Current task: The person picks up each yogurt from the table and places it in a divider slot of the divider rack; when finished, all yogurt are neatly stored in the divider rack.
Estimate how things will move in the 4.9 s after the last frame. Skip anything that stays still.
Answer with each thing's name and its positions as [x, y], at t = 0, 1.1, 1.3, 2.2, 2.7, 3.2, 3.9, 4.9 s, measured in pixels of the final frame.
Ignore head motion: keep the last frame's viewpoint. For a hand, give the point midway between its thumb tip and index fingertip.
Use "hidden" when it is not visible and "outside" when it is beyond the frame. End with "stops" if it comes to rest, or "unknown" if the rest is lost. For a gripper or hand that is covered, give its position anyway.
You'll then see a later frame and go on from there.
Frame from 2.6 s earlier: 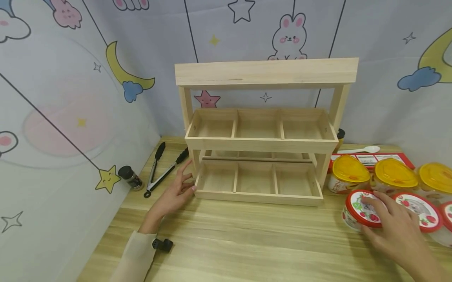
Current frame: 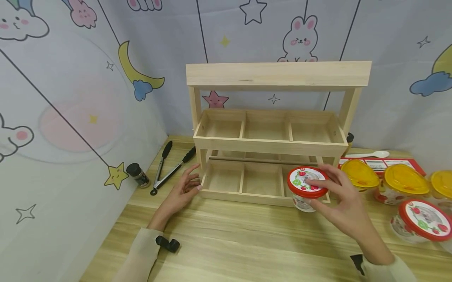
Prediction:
red-lidded strawberry yogurt cup: [307, 187] [285, 182] [280, 181] [248, 175] [237, 173] [230, 172] [225, 174] [223, 176]
right hand: [303, 192] [283, 183] [277, 182] [246, 177] [234, 175] [227, 175] [224, 180] [221, 184]

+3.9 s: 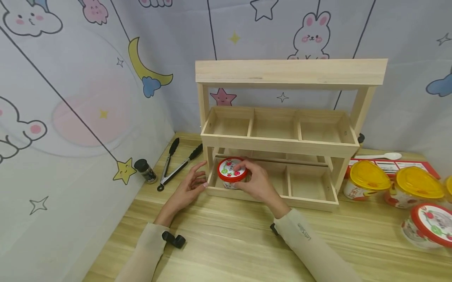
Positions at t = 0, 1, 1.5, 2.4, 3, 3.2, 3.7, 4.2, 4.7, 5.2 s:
right hand: [230, 178] [228, 182] [234, 177] [275, 185] [303, 190] [315, 192] [343, 199] [366, 206] [390, 210] [412, 215]

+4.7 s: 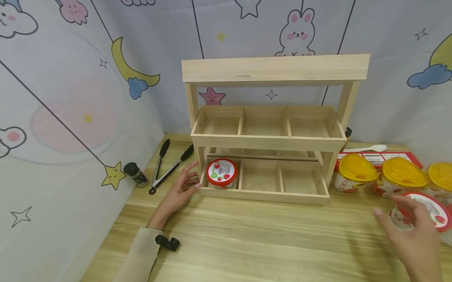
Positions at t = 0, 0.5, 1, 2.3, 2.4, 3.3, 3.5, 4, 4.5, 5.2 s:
red-lidded strawberry yogurt cup: [422, 214] [422, 214] [418, 214] [415, 212] [415, 212] [415, 212] [414, 208] [400, 196] [372, 185] [344, 176]
right hand: [378, 200] [398, 204] [413, 207] [414, 209] [414, 209] [415, 207] [413, 205] [400, 194] [372, 186] [341, 179]

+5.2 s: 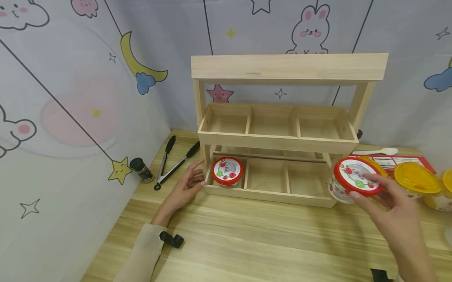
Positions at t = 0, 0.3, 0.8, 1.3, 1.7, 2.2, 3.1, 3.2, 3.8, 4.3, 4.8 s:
red-lidded strawberry yogurt cup: [355, 179] [338, 177] [317, 174] [306, 172] [299, 170] [288, 171] [273, 171] [273, 171] [267, 174] stops
right hand: [351, 183] [336, 179] [317, 177] [305, 175] [298, 172] [287, 172] [272, 173] [271, 174] [266, 181] stops

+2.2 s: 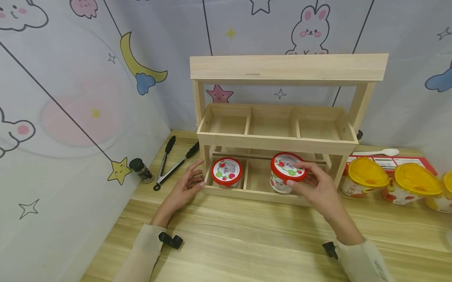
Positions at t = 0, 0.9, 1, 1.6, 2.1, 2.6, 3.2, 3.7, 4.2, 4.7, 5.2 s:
red-lidded strawberry yogurt cup: [287, 172] [273, 172] [272, 172] [267, 175] stops
right hand: [286, 173] [271, 174] [270, 175] [266, 182] [267, 184] [267, 184] [278, 185] [302, 187] [330, 188] [353, 193] [381, 196]

